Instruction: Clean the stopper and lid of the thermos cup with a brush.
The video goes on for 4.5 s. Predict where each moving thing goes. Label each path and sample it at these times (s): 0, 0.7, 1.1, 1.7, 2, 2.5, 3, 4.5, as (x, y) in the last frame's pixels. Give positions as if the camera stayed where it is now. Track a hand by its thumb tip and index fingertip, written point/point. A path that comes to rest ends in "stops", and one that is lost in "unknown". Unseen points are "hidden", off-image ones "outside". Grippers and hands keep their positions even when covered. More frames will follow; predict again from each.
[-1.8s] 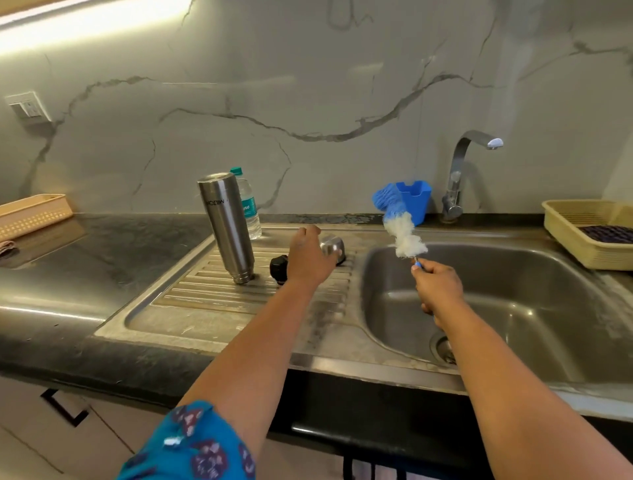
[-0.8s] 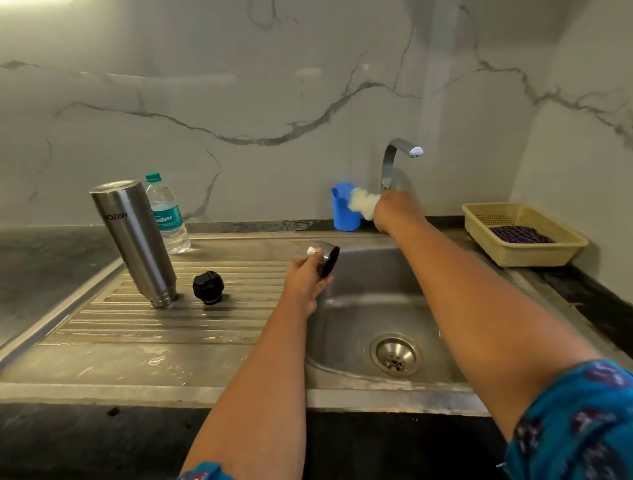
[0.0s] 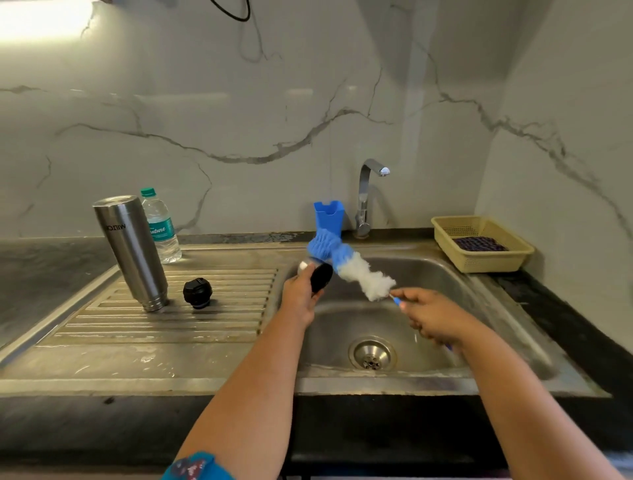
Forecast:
steel thermos lid: (315, 275) (333, 266) (303, 258) (296, 260) (302, 262) (315, 254) (309, 260) (319, 259)
blue and white bottle brush: (364, 277) (384, 279) (368, 265) (365, 274) (367, 275) (368, 265) (371, 270) (371, 271)
left hand: (315, 264)/(314, 266) (329, 258)/(327, 259) (300, 253)/(301, 257) (301, 250)/(300, 254) (303, 250)/(300, 256) (307, 245)/(311, 251) (313, 250)/(307, 256) (316, 249)/(311, 254)
right hand: (402, 301)/(388, 291) (422, 306)/(405, 290) (404, 287)/(389, 277) (399, 294)/(385, 282) (398, 294)/(386, 283) (402, 289)/(390, 277) (405, 291)/(391, 280) (405, 293)/(391, 283)

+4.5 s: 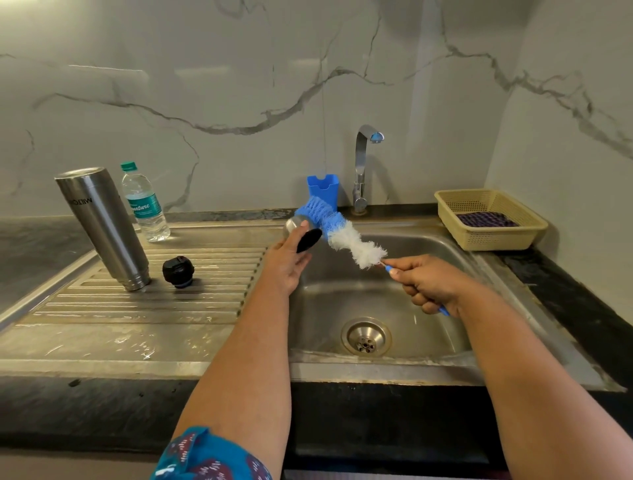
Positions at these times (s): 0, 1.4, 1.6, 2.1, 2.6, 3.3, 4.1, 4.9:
steel thermos lid: (305, 236) (291, 235) (277, 236) (290, 220) (290, 220) (289, 220) (288, 247) (291, 236)
blue and white bottle brush: (359, 248) (372, 247) (352, 265) (341, 259) (339, 259) (349, 257) (347, 267) (348, 265)
left hand: (301, 225)/(298, 231) (290, 227)/(289, 239) (278, 228)/(289, 238) (285, 215)/(296, 220) (280, 215)/(295, 217) (284, 220)/(288, 222) (290, 228)/(292, 236) (291, 222)/(291, 231)
right hand: (396, 273)/(381, 261) (402, 268)/(390, 256) (391, 278)/(376, 267) (380, 279)/(366, 296) (373, 274)/(370, 300) (380, 270)/(372, 291) (379, 273)/(386, 284) (381, 267)/(382, 291)

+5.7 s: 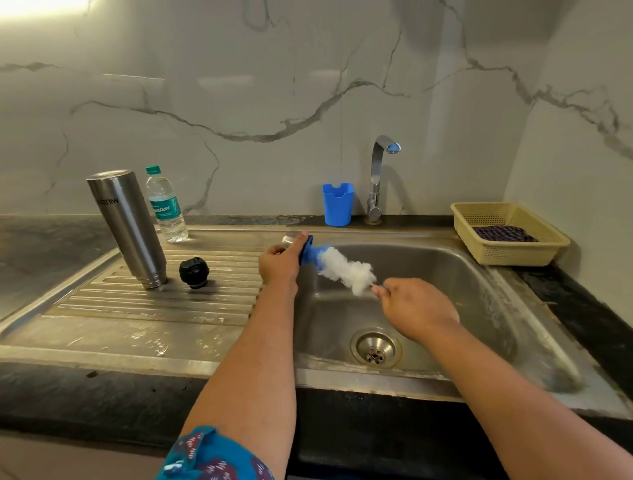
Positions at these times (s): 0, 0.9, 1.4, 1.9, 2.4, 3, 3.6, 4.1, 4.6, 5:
steel thermos lid: (300, 246) (302, 251) (298, 248) (293, 239) (282, 241) (290, 236) (273, 236) (268, 235) (239, 270) (236, 273)
blue and white bottle brush: (350, 273) (341, 289) (340, 286) (346, 274) (344, 264) (345, 267) (362, 262) (373, 257) (301, 255) (300, 262)
left hand: (307, 233)/(296, 246) (301, 231)/(298, 244) (304, 235)/(295, 245) (297, 230)/(291, 241) (285, 229)/(282, 240) (291, 229)/(293, 232) (278, 229)/(279, 231) (279, 227)/(270, 240) (252, 283)/(226, 264) (245, 284)/(222, 266)
right hand: (380, 283)/(392, 303) (365, 297)/(373, 318) (362, 300)/(367, 321) (368, 295)/(376, 316) (379, 277)/(387, 282) (374, 278)/(379, 302) (386, 280)/(380, 299) (391, 276)/(386, 293) (324, 276)/(319, 290) (322, 279)/(322, 291)

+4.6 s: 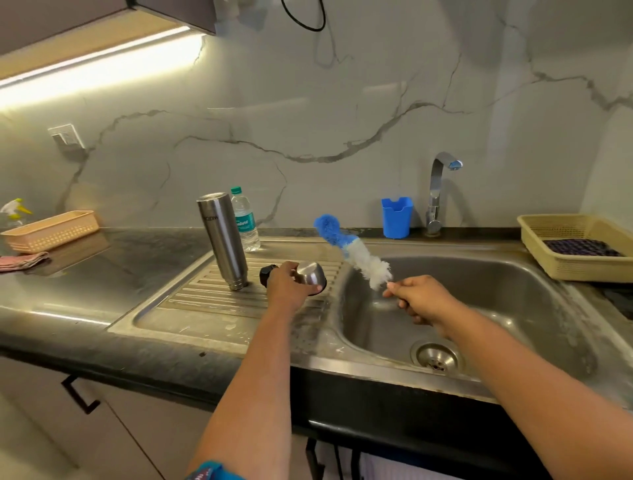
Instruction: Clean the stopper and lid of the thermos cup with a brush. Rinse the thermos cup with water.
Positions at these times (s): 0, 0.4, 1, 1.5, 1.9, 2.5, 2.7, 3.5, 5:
blue and white bottle brush: (368, 264) (365, 271) (371, 268) (378, 269) (423, 215) (408, 186) (405, 179) stops
left hand: (321, 288)/(298, 271) (314, 289)/(294, 273) (312, 290)/(289, 278) (333, 270)/(312, 256) (385, 249)/(369, 239) (378, 263)/(372, 247) (379, 265)/(375, 250) (381, 269)/(377, 259) (217, 248)/(206, 227)
right hand: (389, 283)/(384, 297) (386, 287)/(386, 298) (391, 285)/(390, 297) (405, 289)/(401, 293) (456, 227)/(455, 220) (440, 176)/(435, 174) (434, 165)/(432, 161) (406, 170)/(402, 162) (234, 237)/(239, 224)

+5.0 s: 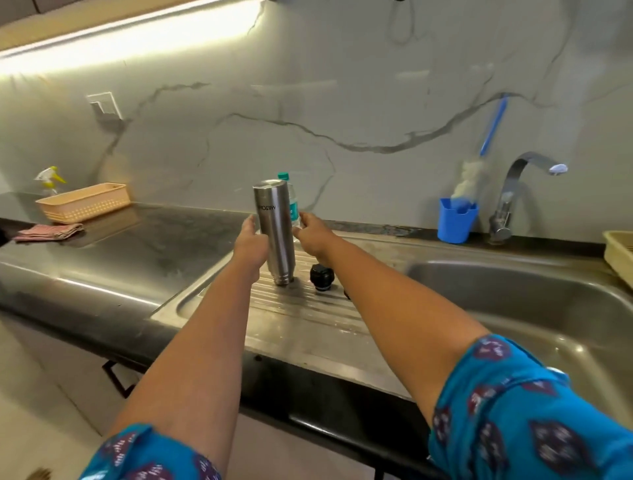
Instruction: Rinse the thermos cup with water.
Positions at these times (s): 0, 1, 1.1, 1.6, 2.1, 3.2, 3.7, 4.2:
steel thermos body: (275, 232) (616, 246) (616, 254) (501, 267) (500, 268) (537, 261) (521, 276) (529, 268)
left hand: (271, 241)/(258, 216) (533, 256)/(483, 249) (530, 261)/(498, 270) (453, 256)/(442, 266) (448, 260)/(443, 268) (476, 259)/(466, 266) (472, 261)/(451, 269) (475, 260)/(462, 269)
right hand: (291, 230)/(294, 215) outside outside (595, 240)/(589, 248) (514, 219)/(506, 217) (489, 283)/(482, 247) (498, 291)/(493, 253) (511, 285)/(515, 245)

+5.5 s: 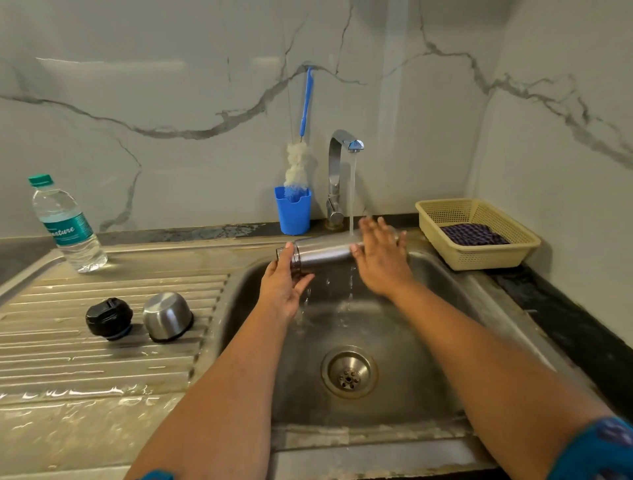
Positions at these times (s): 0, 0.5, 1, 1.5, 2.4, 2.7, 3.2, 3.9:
steel thermos body: (338, 250) (327, 253) (339, 259) (342, 261) (346, 257) (333, 260) (309, 262) (326, 274)
left hand: (295, 247)/(290, 256) (288, 250)/(284, 263) (300, 252)/(291, 261) (298, 250)/(291, 257) (310, 250)/(304, 257) (285, 258)/(285, 271) (282, 275)/(290, 292) (297, 261)/(263, 274)
right hand: (347, 247)/(362, 219) (356, 265)/(358, 223) (333, 283)/(331, 238) (338, 284)/(335, 242) (359, 280)/(356, 238) (347, 264)/(372, 232) (331, 242)/(341, 222) (345, 304)/(342, 238)

